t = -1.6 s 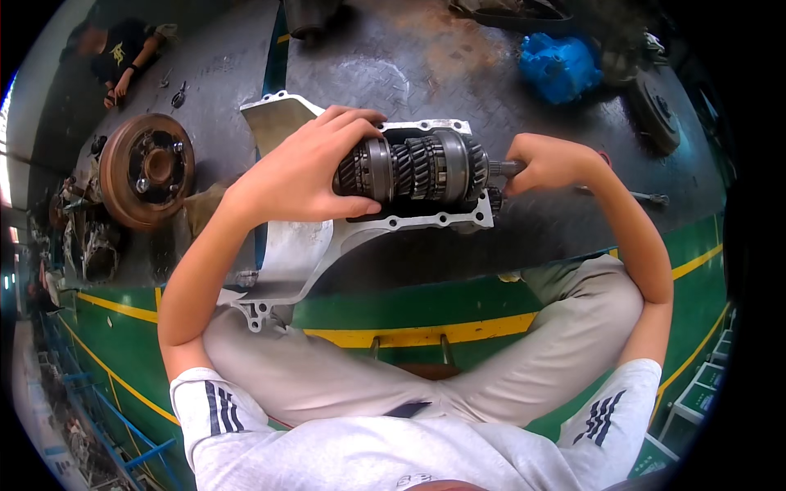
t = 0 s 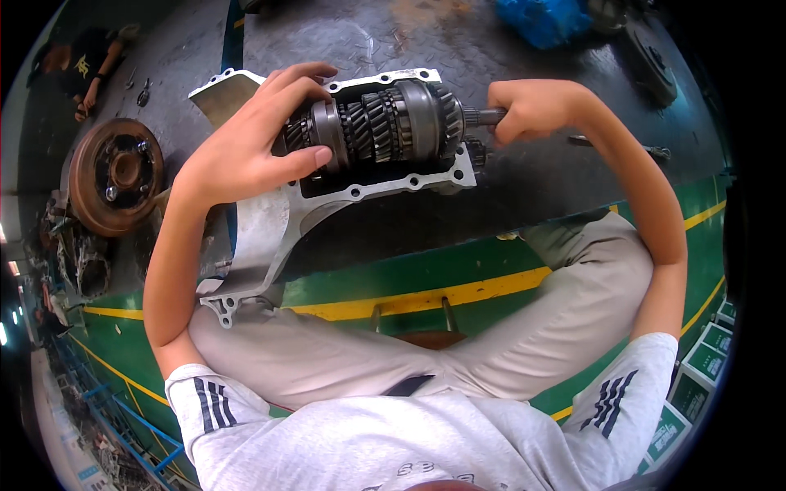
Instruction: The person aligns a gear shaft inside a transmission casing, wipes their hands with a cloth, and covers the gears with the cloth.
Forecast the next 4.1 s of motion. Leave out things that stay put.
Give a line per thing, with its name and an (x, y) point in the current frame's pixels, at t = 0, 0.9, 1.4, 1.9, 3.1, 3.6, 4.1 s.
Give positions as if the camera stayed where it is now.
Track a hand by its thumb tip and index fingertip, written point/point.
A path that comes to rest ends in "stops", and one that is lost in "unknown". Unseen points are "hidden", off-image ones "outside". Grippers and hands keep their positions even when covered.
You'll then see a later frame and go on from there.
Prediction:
steel gear shaft: (375, 128) (362, 132) (361, 124) (375, 123) (358, 129) (364, 129) (376, 127)
left hand: (324, 170)/(325, 96) (323, 190)/(317, 104) (337, 180)/(322, 84) (324, 133)/(321, 73) (316, 182)/(325, 102) (336, 135)/(329, 89) (337, 122)/(325, 85)
right hand: (502, 144)/(520, 139) (477, 136)/(487, 127) (464, 128)/(475, 121) (471, 151)/(497, 135) (471, 126)/(479, 115) (480, 102)/(465, 109) outside

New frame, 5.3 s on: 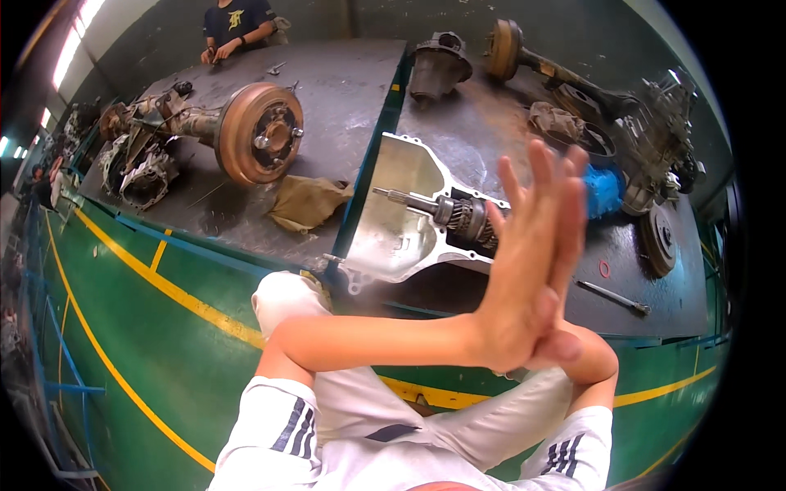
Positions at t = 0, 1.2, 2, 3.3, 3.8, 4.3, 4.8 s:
olive-brown cloth: (307, 203) (307, 203) (295, 197) (544, 306) (537, 296) (512, 312) (505, 362)
left hand: (553, 309)/(560, 170) (446, 138)/(446, 105) (285, 146)/(288, 148) (503, 311)/(516, 288) (478, 296)/(502, 278) (486, 275)/(511, 278) (487, 291)/(487, 328)
right hand: (531, 326)/(549, 190) (477, 389)/(495, 269) (560, 316)/(544, 265) (523, 397)/(517, 319) (445, 391)/(501, 302) (485, 383)/(508, 332) (460, 393)/(470, 362)

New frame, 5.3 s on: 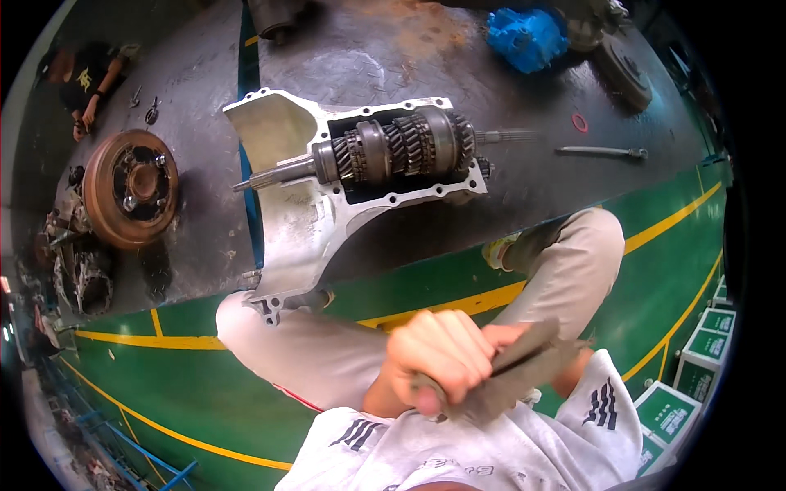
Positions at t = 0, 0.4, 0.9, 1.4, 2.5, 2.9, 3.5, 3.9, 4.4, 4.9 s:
olive-brown cloth: (513, 372) (490, 299) (385, 331) (434, 332) (392, 294) (417, 294) (409, 305) (439, 264) (441, 343) (495, 251)
left hand: (391, 409)/(432, 398) (408, 365)/(509, 267) (301, 325)/(314, 287) (381, 322)/(426, 261) (356, 236)/(416, 221) (367, 244)/(434, 226) (345, 249)/(395, 176) (407, 284)/(447, 181) (321, 287)/(384, 176) (419, 271)/(422, 216)
right hand: (489, 383)/(449, 360) (561, 376)/(555, 220) (443, 422)/(402, 355) (432, 432)/(431, 301) (430, 391)/(416, 314) (427, 427)/(397, 405) (455, 398)/(408, 294) (474, 324)/(438, 282) (441, 384)/(414, 358) (530, 273)/(516, 220)

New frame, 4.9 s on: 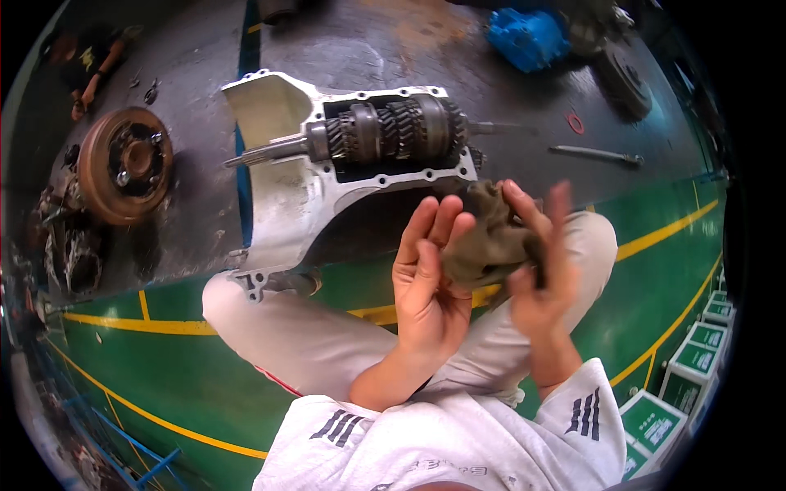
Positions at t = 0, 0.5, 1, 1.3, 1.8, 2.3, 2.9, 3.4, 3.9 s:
olive-brown cloth: (489, 239) (496, 226) (399, 242) (370, 271) (392, 132) (386, 136) (388, 137) (381, 131) (387, 145)
left hand: (408, 252)/(415, 197) (473, 265)/(427, 174) (268, 289)/(285, 265) (152, 344)/(161, 302) (252, 114)/(223, 94) (215, 124)/(209, 99) (219, 135)/(207, 103) (384, 114)/(372, 73) (385, 174)/(394, 104)
right hand: (522, 262)/(510, 208) (547, 237)/(508, 135) (523, 188)/(511, 173) (538, 188)/(528, 178) (543, 98)/(540, 98) (500, 102)/(498, 100) (508, 94)/(517, 65) (383, 136)/(383, 67) (405, 200)/(402, 99)

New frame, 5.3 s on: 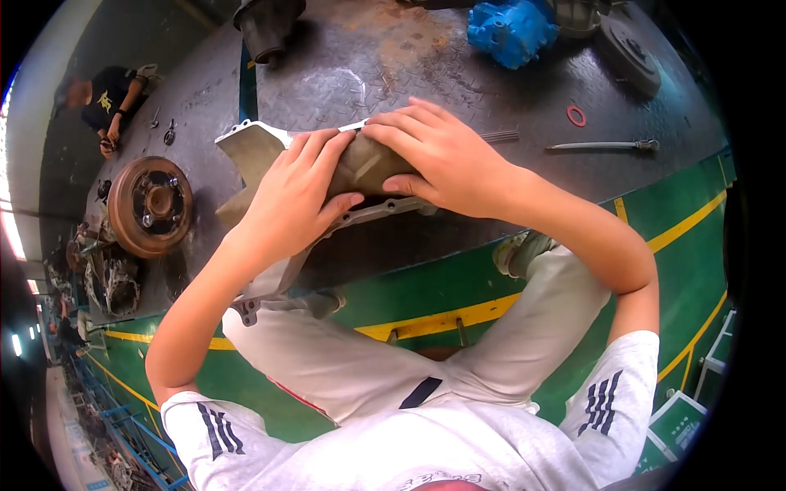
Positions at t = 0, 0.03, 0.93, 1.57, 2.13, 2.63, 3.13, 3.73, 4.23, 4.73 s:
olive-brown cloth: (366, 166) (367, 166) (372, 166) (372, 169) (362, 169) (350, 174) (365, 179) (372, 186) (375, 189) (367, 181)
left hand: (352, 196)/(351, 133) (353, 195)/(351, 132) (295, 201)/(292, 137) (268, 201)/(268, 181) (274, 203)/(270, 181) (275, 205)/(265, 165) (281, 220)/(262, 193) (273, 221)/(259, 199) (273, 224)/(260, 200) (271, 224)/(264, 183)
right hand: (385, 186)/(368, 128) (387, 186)/(369, 128) (459, 172)/(443, 116) (481, 121)/(473, 111) (445, 164)/(452, 146) (440, 161)/(450, 128) (458, 176)/(475, 143) (473, 173)/(482, 145) (481, 172)/(485, 149) (473, 171)/(473, 138)

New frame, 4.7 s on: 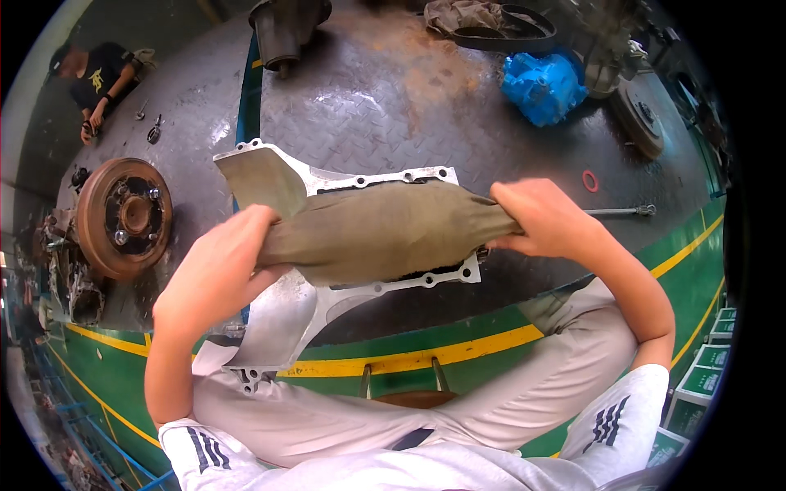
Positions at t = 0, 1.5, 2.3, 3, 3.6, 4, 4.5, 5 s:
olive-brown cloth: (384, 232) (389, 226) (416, 220) (424, 195) (415, 222) (404, 228) (408, 228) (395, 238)
left hand: (272, 271)/(268, 223) (387, 259)/(377, 188) (402, 252)/(390, 198) (433, 229)/(419, 173) (390, 254)/(386, 195) (368, 265)/(387, 189) (363, 268)/(385, 192) (372, 267)/(381, 191)
right hand: (498, 235)/(504, 200) (419, 256)/(405, 190) (439, 252)/(417, 178) (461, 206)/(440, 158) (448, 247)/(415, 174) (449, 254)/(431, 179) (446, 273)/(427, 168) (423, 278)/(398, 191)

